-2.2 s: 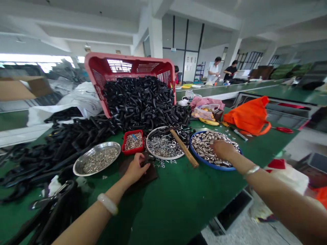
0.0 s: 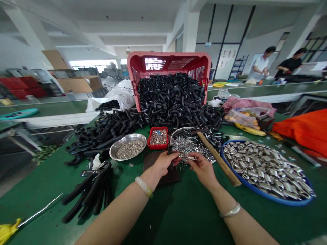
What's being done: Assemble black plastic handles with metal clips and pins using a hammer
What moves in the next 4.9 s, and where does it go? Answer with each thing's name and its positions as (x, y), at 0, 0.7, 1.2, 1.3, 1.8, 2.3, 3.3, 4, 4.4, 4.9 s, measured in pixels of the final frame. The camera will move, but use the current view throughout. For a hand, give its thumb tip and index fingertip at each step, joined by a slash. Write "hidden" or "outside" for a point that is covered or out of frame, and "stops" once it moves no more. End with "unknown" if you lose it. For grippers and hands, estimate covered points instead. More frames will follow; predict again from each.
short black plastic handle: (171, 162) (170, 164) (171, 166) (172, 165) (169, 154) (167, 156) (163, 160) (164, 161) (154, 169) (145, 174)
silver metal clip: (190, 158) (178, 153) (181, 155) (183, 154) (184, 150) (171, 142) hidden (169, 148) (164, 149) (159, 149)
right hand: (190, 159)/(191, 154) (179, 156)/(178, 152) (184, 157)/(181, 154) (185, 157)/(183, 153) (180, 150)/(184, 140) (170, 146)/(167, 136) (182, 149)/(181, 149) (168, 149)/(167, 147) (154, 148)/(152, 149) (146, 152)/(146, 154)

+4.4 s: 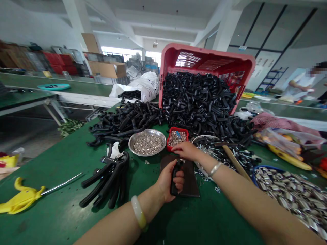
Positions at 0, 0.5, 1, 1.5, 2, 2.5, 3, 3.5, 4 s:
short black plastic handle: (175, 178) (163, 179) (173, 171) (185, 171) (183, 170) (182, 171) (183, 165) (189, 168) (188, 169)
silver metal clip: (188, 156) (182, 156) (177, 155) (182, 155) (182, 154) (182, 155) (181, 151) (182, 149) (184, 150)
thin metal rod: hidden hidden hidden hidden hidden (195, 151) (186, 159) (189, 157) (191, 158)
left hand: (177, 160)/(180, 169) (164, 161)/(168, 168) (173, 155)/(178, 160) (184, 153)/(187, 158) (186, 152)/(188, 158) (185, 153)/(187, 158) (180, 152)/(185, 162) (186, 153)/(186, 159) (190, 155)/(188, 159)
right hand: (175, 152)/(171, 152) (165, 153)/(163, 155) (181, 156)/(178, 154) (187, 157)/(184, 155) unknown

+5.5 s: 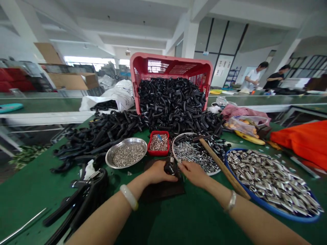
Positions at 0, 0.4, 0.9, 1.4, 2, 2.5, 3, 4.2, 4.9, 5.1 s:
short black plastic handle: (169, 168) (162, 168) (162, 166) (162, 166) (162, 166) (162, 166) (163, 167) (160, 165) (163, 176) (166, 170)
long black plastic handle: hidden hidden hidden hidden hidden hidden hidden hidden (117, 141) (118, 122)
wooden-handled hammer: (221, 164) (221, 164) (213, 154) (213, 154) (213, 154) (214, 155) hidden (214, 153) (223, 150) (223, 150)
silver metal clip: (173, 161) (169, 166) (172, 167) (172, 167) (172, 167) (172, 167) (172, 168) (169, 158) (175, 162) (177, 159)
thin metal rod: (172, 170) (164, 167) (165, 169) (165, 169) (165, 169) (165, 169) hidden (165, 161) hidden hidden
left hand: (178, 180)/(173, 170) (166, 177)/(161, 162) (163, 149)/(163, 146) (159, 144)/(158, 145) (165, 157)/(165, 159) (167, 160)/(165, 161) (166, 171)/(166, 161) (168, 170)/(160, 157) (120, 140)/(115, 138) (122, 127)/(122, 125)
right hand: (178, 164)/(179, 172) (171, 168)/(173, 166) (217, 165)/(217, 162) (218, 168)/(218, 164) (219, 168)/(218, 164) (222, 168)/(222, 161) unknown

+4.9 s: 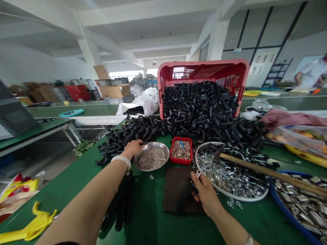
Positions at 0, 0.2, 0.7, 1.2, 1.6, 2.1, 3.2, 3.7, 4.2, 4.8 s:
short black plastic handle: (186, 191) (191, 185) (222, 179) (230, 174) (226, 186) (217, 190) (208, 184) (206, 192) (206, 185) (191, 183)
long black plastic handle: (142, 144) (144, 127) (166, 168) outside (185, 186) (186, 190) (189, 189) (182, 192) (195, 170) (193, 172)
silver metal clip: (198, 174) (201, 172) (222, 159) (230, 156) (210, 162) (204, 162) (202, 166) hidden hidden (194, 180)
left hand: (144, 144)/(141, 141) (147, 132)/(147, 130) (191, 151)/(195, 156) outside (186, 158)/(188, 162) (194, 155)/(195, 158) (198, 156)/(199, 167) (201, 164)/(199, 177) (211, 197)/(191, 162) (195, 202)/(191, 168)
right hand: (191, 172)/(191, 179) (196, 169)/(195, 175) (216, 156)/(214, 160) (224, 154)/(223, 158) (205, 165)/(207, 170) (200, 165)/(202, 170) (198, 168)/(200, 172) (196, 175)/(196, 175) (200, 164)/(197, 170) (205, 160)/(202, 158)

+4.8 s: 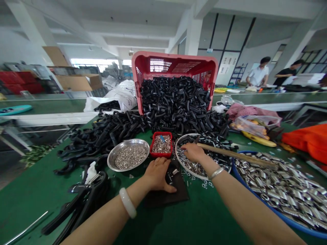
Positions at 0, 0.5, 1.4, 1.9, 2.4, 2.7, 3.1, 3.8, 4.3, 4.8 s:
long black plastic handle: (173, 164) (164, 162) stops
left hand: (175, 192)/(171, 160) (174, 193)/(171, 161) (175, 194)/(169, 161) (174, 196)/(169, 161) (159, 149)/(156, 148) (161, 149)/(158, 148) (156, 155)/(157, 151) (155, 170)/(157, 170) (168, 166)/(165, 165) (170, 168)/(166, 168)
right hand: (184, 151)/(181, 150) (196, 149)/(193, 148) (188, 146)/(184, 143) (169, 145)/(168, 145) (162, 146)/(162, 146) (163, 145)/(161, 146) (168, 149)/(167, 151) (184, 170)/(178, 166) (177, 165)/(177, 166) (180, 172)/(176, 167)

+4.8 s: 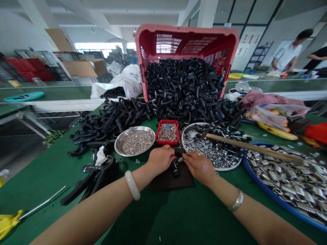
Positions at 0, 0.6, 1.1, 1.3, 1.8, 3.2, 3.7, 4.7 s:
short black plastic handle: (173, 167) (176, 173) (176, 174) (177, 170) (168, 172) (155, 173) stops
long black plastic handle: (178, 152) (177, 155) (178, 154) (177, 154) (180, 166) stops
small blue-handled tool: (168, 127) (168, 127) (168, 127) (168, 127) (168, 127) (181, 126) (184, 143) (184, 141)
left hand: (176, 156)/(172, 156) (178, 180)/(175, 157) (177, 178)/(176, 158) (178, 172)/(174, 157) (172, 158)/(166, 160) (167, 155)/(164, 149) stops
right hand: (186, 161)/(183, 156) (192, 165)/(183, 156) (189, 163)/(182, 157) (186, 160)/(182, 155) (179, 157)/(179, 158) (173, 140)/(171, 137) (172, 154)/(173, 152) (172, 152)/(176, 152)

